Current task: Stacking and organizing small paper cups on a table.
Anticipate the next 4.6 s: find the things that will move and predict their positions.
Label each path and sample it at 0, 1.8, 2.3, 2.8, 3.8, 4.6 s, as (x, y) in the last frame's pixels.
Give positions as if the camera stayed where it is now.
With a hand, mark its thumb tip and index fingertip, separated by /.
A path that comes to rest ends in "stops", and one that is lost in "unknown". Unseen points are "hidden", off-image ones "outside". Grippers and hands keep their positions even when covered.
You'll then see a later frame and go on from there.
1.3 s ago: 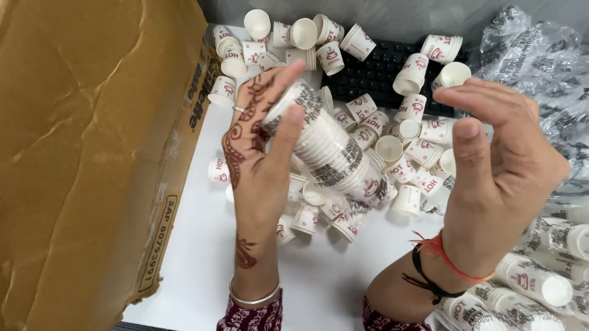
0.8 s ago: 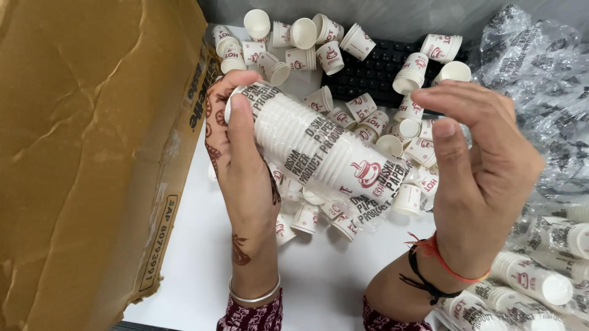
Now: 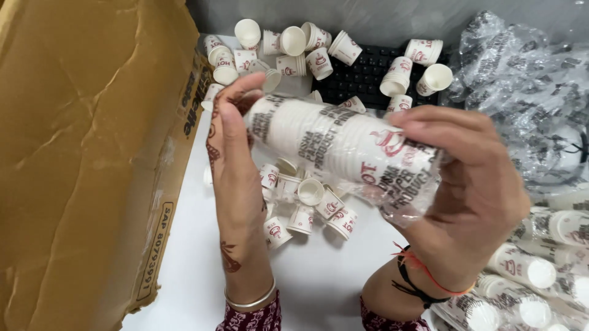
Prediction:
bunch of wrapped cup sleeves: (525, 280) (525, 280) (525, 280) (525, 280) (514, 267) (521, 274)
left hand: (223, 105)/(260, 80) (220, 159)/(222, 144) unknown
right hand: (372, 182)/(423, 138) (376, 318)/(385, 309) (394, 303)/(400, 289) outside outside outside

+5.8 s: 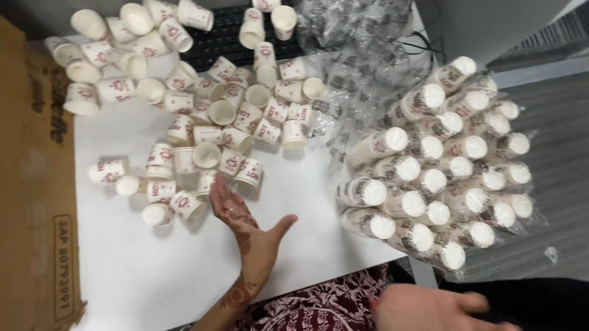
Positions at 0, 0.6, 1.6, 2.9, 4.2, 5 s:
white paper cup with red print: hidden hidden (240, 195) (228, 184) (225, 208) (221, 206)
white paper cup with red print: hidden hidden (248, 167) (254, 161) (258, 194) (233, 205)
white paper cup with red print: (188, 206) (166, 214) (181, 192) (186, 194) (138, 215) (138, 215)
left hand: (296, 218)/(214, 183) (211, 202)/(140, 199) (197, 189)/(171, 173) (210, 209)/(183, 189) (240, 219)/(213, 191) (192, 228)/(175, 212)

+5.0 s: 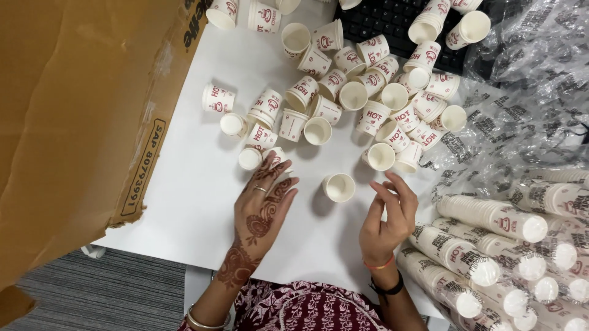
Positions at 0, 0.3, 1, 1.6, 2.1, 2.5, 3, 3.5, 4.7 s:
white paper cup with red print: (338, 188) (338, 188) (338, 188) (352, 190) (347, 183) (339, 184) (339, 184) (339, 184) (347, 190)
white paper cup with red print: (276, 158) (284, 160) (304, 170) (362, 187) (353, 182) hidden hidden hidden hidden
white paper cup with red print: (378, 156) (379, 162) (334, 184) hidden hidden hidden hidden hidden hidden
white paper cup with red print: (408, 156) (408, 156) (408, 156) (408, 156) (396, 174) (355, 191) (344, 186) hidden hidden
white paper cup with red print: (249, 158) (249, 158) (249, 158) (249, 158) (249, 158) (249, 158) (277, 180) (359, 194) (349, 190)
left hand: (295, 190)/(293, 168) (265, 194)/(285, 161) (308, 187)/(301, 162) (354, 205)/(353, 171) (341, 202)/(345, 175) (302, 185)/(292, 156) (281, 187)/(268, 171) (320, 186)/(318, 170) (350, 204)/(354, 183)
right hand: (378, 198)/(372, 183) (373, 193)/(368, 178) (344, 206)/(341, 204) (372, 182)/(403, 158) (388, 193)/(411, 173) (358, 208)/(362, 198) (354, 212)/(366, 204) (348, 207)/(366, 200) (345, 202)/(393, 180)

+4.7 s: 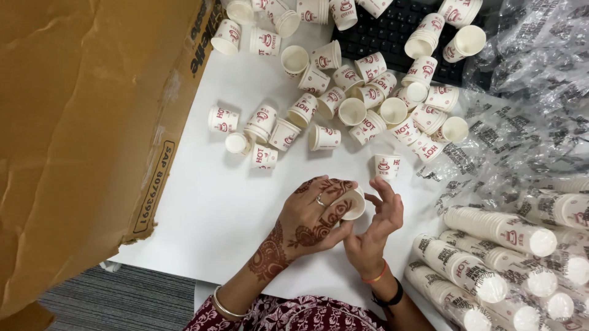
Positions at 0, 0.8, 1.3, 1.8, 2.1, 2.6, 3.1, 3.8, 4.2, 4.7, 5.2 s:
white paper cup with red print: (348, 205) (345, 195) (345, 195) (345, 195) (345, 195) (345, 195) (345, 195) (352, 200) (355, 204) (346, 202) (348, 188)
white paper cup with red print: (387, 166) (387, 166) (370, 154) (406, 182) (371, 204) (376, 219) (367, 222) hidden hidden hidden hidden
short stack of paper cups: (260, 123) (260, 123) (260, 123) (263, 113) (271, 112) (284, 119) (331, 178) (351, 195) (358, 197) (347, 199) (357, 189)
left hand: (351, 219)/(354, 198) (280, 151)/(262, 119) (282, 147)/(267, 113) (268, 139)/(255, 114) (275, 137)/(259, 115) (266, 133)/(257, 123) (300, 182)/(305, 167) (324, 187)/(327, 171) (347, 191)/(348, 178) (350, 198)/(347, 176) (268, 171)/(245, 140)
right hand: (347, 216)/(393, 194) (356, 194)/(375, 163) (353, 177)/(379, 141) (389, 190)/(410, 186) (359, 210)/(367, 212) (358, 220)/(380, 223) (354, 228)/(402, 237) (343, 231)/(396, 215) (343, 209)/(386, 201) (330, 216)/(371, 201) (335, 199)/(389, 168)

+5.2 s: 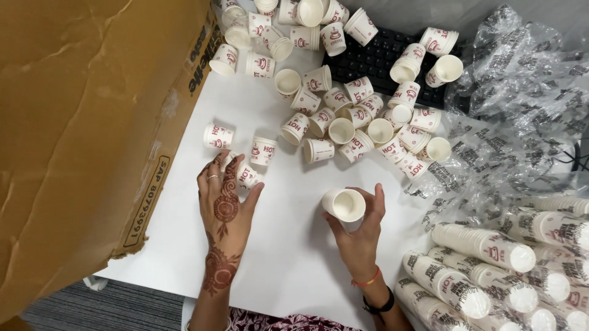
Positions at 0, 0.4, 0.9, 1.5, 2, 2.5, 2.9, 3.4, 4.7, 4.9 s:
white paper cup with red print: (338, 203) (325, 209) (332, 211) (324, 208) (317, 213) hidden hidden hidden (325, 221) (323, 217)
short stack of paper cups: (347, 205) (332, 212) (335, 211) hidden hidden hidden hidden hidden hidden hidden
white paper cup with red print: (248, 177) (259, 177) (315, 198) (334, 212) (326, 215) hidden hidden hidden hidden hidden
white paper cup with red print: (218, 136) (218, 136) (218, 136) (218, 136) (232, 136) (327, 217) (322, 222) (324, 210) (326, 219) (324, 215)
left hand: (261, 186)/(240, 155) (262, 189)/(249, 169) (298, 216)/(304, 204) (280, 186)/(276, 167) (224, 147)/(211, 127) (302, 221)/(298, 199) (310, 239)/(327, 224) (318, 241)/(329, 223) (334, 229)/(349, 217) (338, 223)/(348, 213)
right hand: (326, 215)/(377, 185) (315, 221)/(360, 183) (317, 221)/(358, 183) (315, 222)/(356, 184) (308, 223)/(327, 195) (308, 225)/(324, 195) (312, 226)/(324, 196) (314, 225)/(327, 198) (353, 170)/(388, 151) (339, 136)/(373, 118)

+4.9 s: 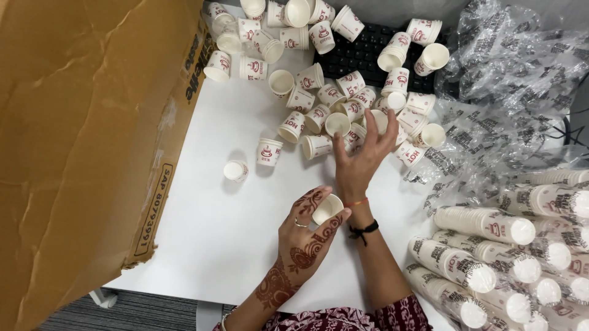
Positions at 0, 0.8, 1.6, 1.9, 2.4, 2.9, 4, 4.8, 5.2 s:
white paper cup with red print: (327, 211) (324, 212) (310, 211) (310, 211) (310, 211) hidden (310, 210) (312, 205) (312, 205)
short stack of paper cups: hidden hidden (350, 123) (350, 145) (345, 166) (314, 203) (317, 212) hidden hidden
white paper cup with red print: hidden hidden (335, 106) (317, 128) (327, 162) (311, 206) hidden hidden hidden
white paper cup with red print: hidden hidden (340, 197) (340, 197) (340, 197) (340, 197) (353, 188) (330, 207) (330, 207)
left hand: (342, 216)/(350, 204) (335, 226)/(348, 209) (299, 205)/(295, 188) (289, 170)/(304, 148) (325, 176)/(338, 147) (328, 231)/(316, 185) (335, 245)/(310, 178) (285, 173)/(248, 135) (300, 177)/(287, 131)
right hand: (335, 133)/(366, 113) (324, 129)/(335, 93) (361, 123)/(355, 107) (361, 144)/(341, 127) (337, 147)/(330, 130) (381, 143)/(391, 117) (336, 215)/(365, 172) (348, 136)/(378, 105) (341, 114)/(365, 81)

